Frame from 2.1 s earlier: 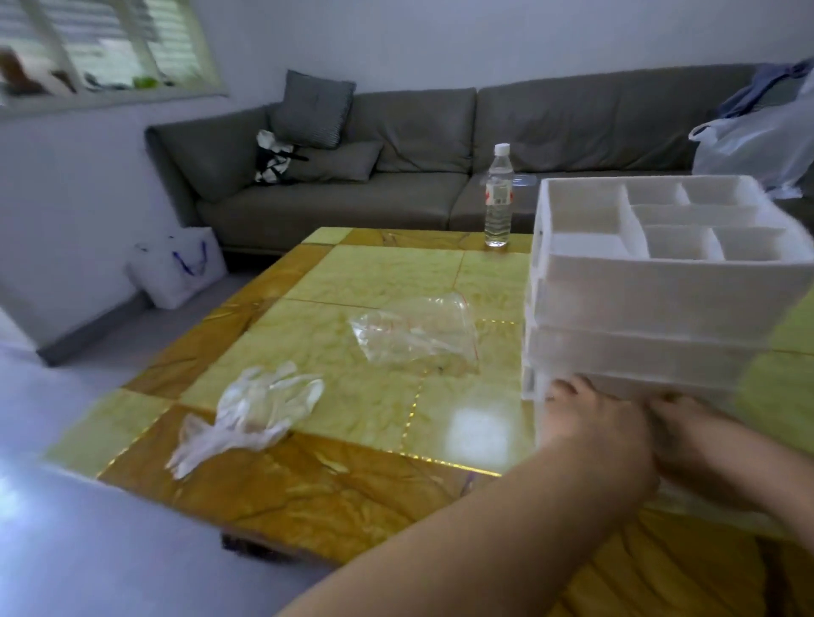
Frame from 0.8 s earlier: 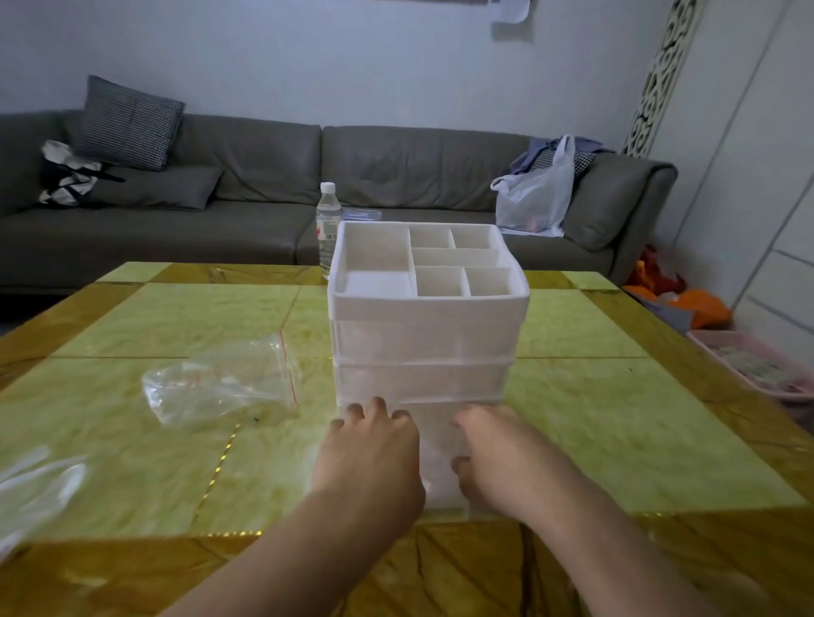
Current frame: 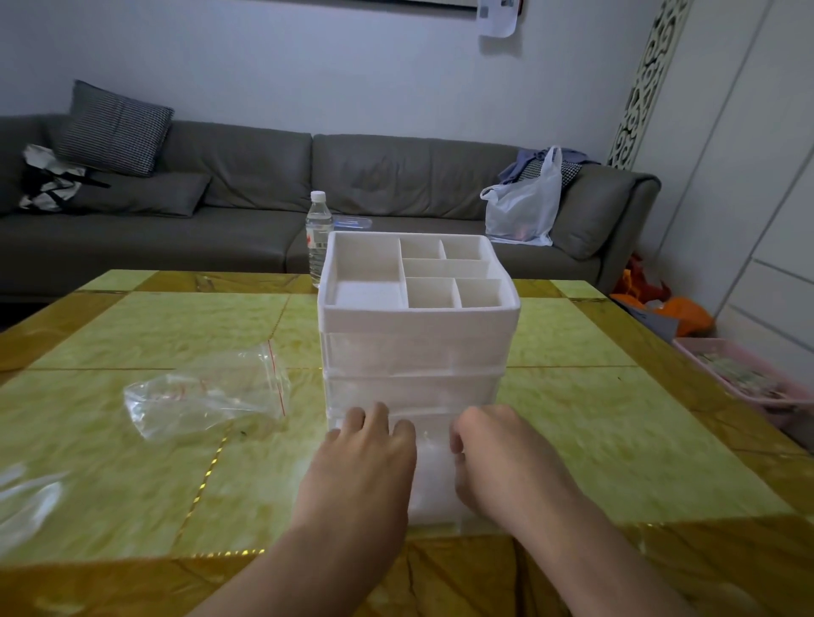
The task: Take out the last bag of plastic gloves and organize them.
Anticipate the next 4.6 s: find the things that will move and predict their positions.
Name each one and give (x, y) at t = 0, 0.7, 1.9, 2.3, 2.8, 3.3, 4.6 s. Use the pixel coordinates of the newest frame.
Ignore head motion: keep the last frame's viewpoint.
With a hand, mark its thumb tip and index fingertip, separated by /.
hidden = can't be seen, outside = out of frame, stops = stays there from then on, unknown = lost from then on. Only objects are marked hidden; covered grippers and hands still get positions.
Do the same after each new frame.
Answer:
translucent plastic glove: (25, 506) (25, 506) hidden (203, 501) (270, 473) (264, 468) (252, 515)
stack of translucent plastic gloves: (432, 464) (407, 454) (387, 485) stops
left hand: (378, 475)/(406, 443) (421, 489)/(404, 496) (47, 491)/(59, 490) (100, 464)/(129, 436) (240, 508)/(277, 523) (198, 487)/(206, 514) (180, 476)/(206, 496)
right hand: (469, 452)/(460, 451) (466, 481)/(461, 493) (367, 473)/(367, 477) (170, 548)/(244, 454) (281, 467)/(274, 475) (269, 506)/(267, 510) (267, 551)/(242, 497)

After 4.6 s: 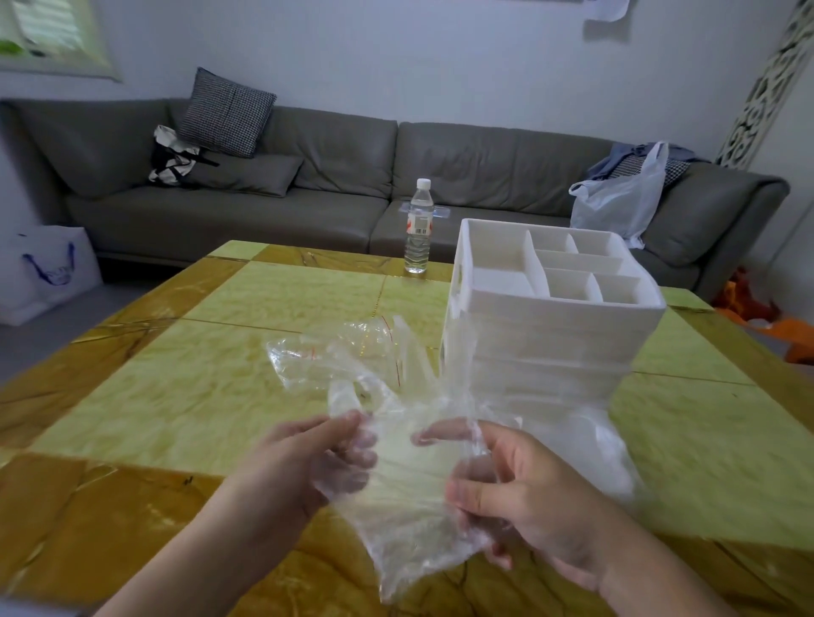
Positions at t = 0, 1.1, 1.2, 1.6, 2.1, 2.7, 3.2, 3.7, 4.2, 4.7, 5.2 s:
translucent plastic glove: (404, 464) (529, 448) (540, 454) (569, 444) (567, 453) (547, 428) (537, 441) (540, 440) (487, 408) (537, 438) (559, 445)
left hand: (362, 420)/(376, 440) (448, 419)/(438, 394) (505, 422)/(513, 398) (561, 453)/(533, 410) (560, 454)/(525, 400) (543, 466)/(529, 405) (530, 454)/(493, 435) (526, 458)/(512, 440) (524, 462)/(522, 408) (525, 441)/(492, 399) (534, 445)/(504, 399)
right hand: (441, 494)/(419, 445) (598, 400)/(591, 407) (604, 409)/(597, 417) (602, 412)/(596, 421) (600, 410)/(610, 415) (556, 452)/(549, 431) (552, 451)/(546, 415) (556, 464)/(539, 404) (529, 451)/(506, 402) (528, 456)/(514, 393) (595, 457)/(567, 415)

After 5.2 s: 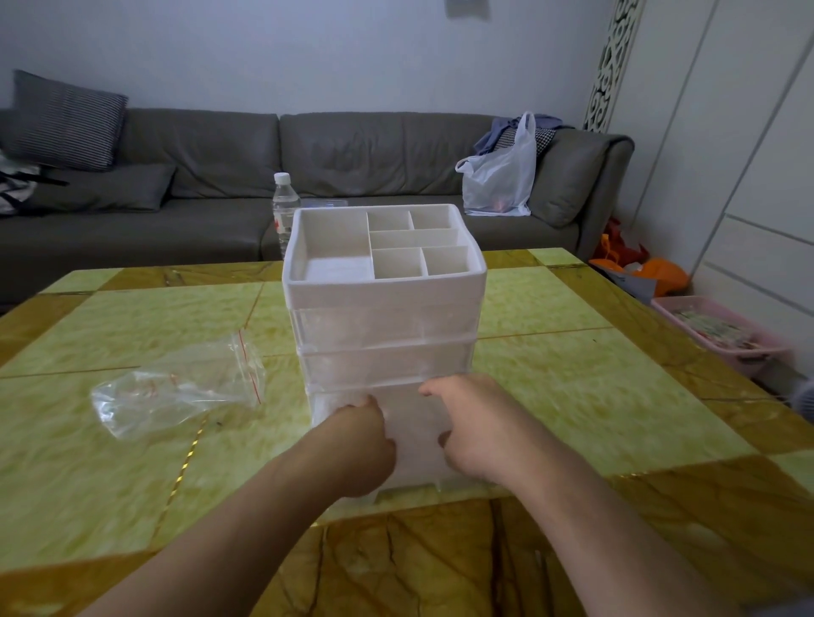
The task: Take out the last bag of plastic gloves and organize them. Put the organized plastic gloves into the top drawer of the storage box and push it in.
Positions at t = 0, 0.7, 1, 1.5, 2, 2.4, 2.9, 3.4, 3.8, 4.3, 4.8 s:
translucent plastic glove: (410, 433) (386, 425) (389, 427) (400, 430) (386, 427) (398, 431) (382, 424) (380, 431) (363, 424) (371, 425) (376, 444)
clear plastic drawer: (410, 473) (410, 473) (410, 473) (410, 473) (410, 473) (410, 473) (410, 473) (410, 473) (410, 473) (410, 473) (386, 465)
left hand: (390, 437)/(365, 395) (418, 484)/(397, 454) (416, 488)/(394, 460) (388, 497)/(381, 447) (369, 488)/(344, 505) (369, 502)/(367, 438) (382, 462)/(375, 483) (367, 496)/(347, 469) (377, 489)/(358, 493) (374, 490)/(369, 456) (361, 515)/(304, 383)
right hand: (443, 436)/(419, 400) (431, 441)/(416, 439) (449, 426)/(429, 427) (473, 427)/(453, 435) (444, 434)/(436, 425) (435, 437)/(429, 424) (434, 443)/(430, 425) (411, 415)/(392, 379) (389, 433)/(373, 435) (402, 418)/(391, 403) (454, 509)/(471, 370)

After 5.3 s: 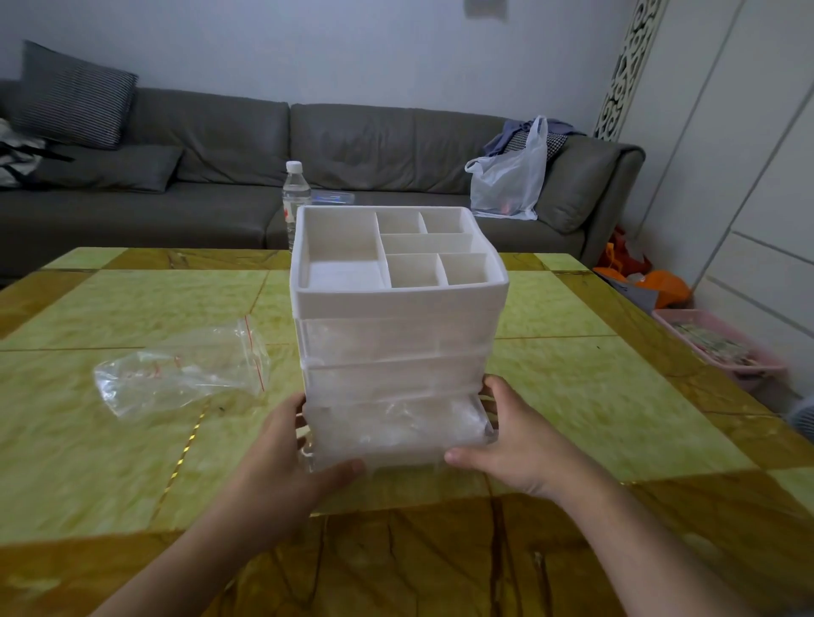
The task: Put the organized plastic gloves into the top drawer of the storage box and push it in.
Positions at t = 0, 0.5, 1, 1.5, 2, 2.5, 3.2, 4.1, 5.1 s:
clear plastic drawer: (398, 448) (373, 485) (379, 469) (405, 457) (398, 449) (411, 446) (400, 444) (390, 444) (398, 429)
left hand: (366, 468)/(327, 392) (352, 532)/(346, 449) (386, 506)/(375, 462) (388, 487)/(372, 468) (372, 510)/(393, 451) (381, 466)/(382, 452) (361, 499)/(363, 453) (323, 470)/(305, 424) (380, 513)/(396, 445)
right hand: (441, 457)/(468, 373) (415, 494)/(400, 460) (393, 478)/(392, 446) (436, 453)/(433, 419) (426, 470)/(413, 462) (464, 442)/(489, 415) (446, 436)/(472, 394) (465, 425)/(486, 412) (405, 427)/(382, 442)

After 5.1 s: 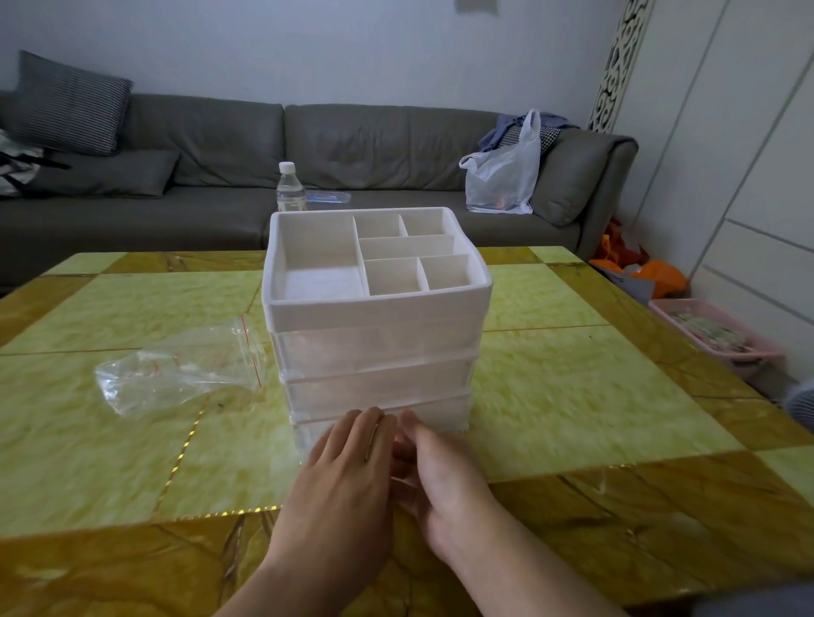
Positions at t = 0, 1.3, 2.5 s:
clear zip bag with red stripe: (181, 369) (174, 370) outside
left hand: (371, 498)/(387, 434) (191, 380)/(201, 359) outside
right hand: (397, 416)/(374, 432) (450, 417)/(460, 437) outside

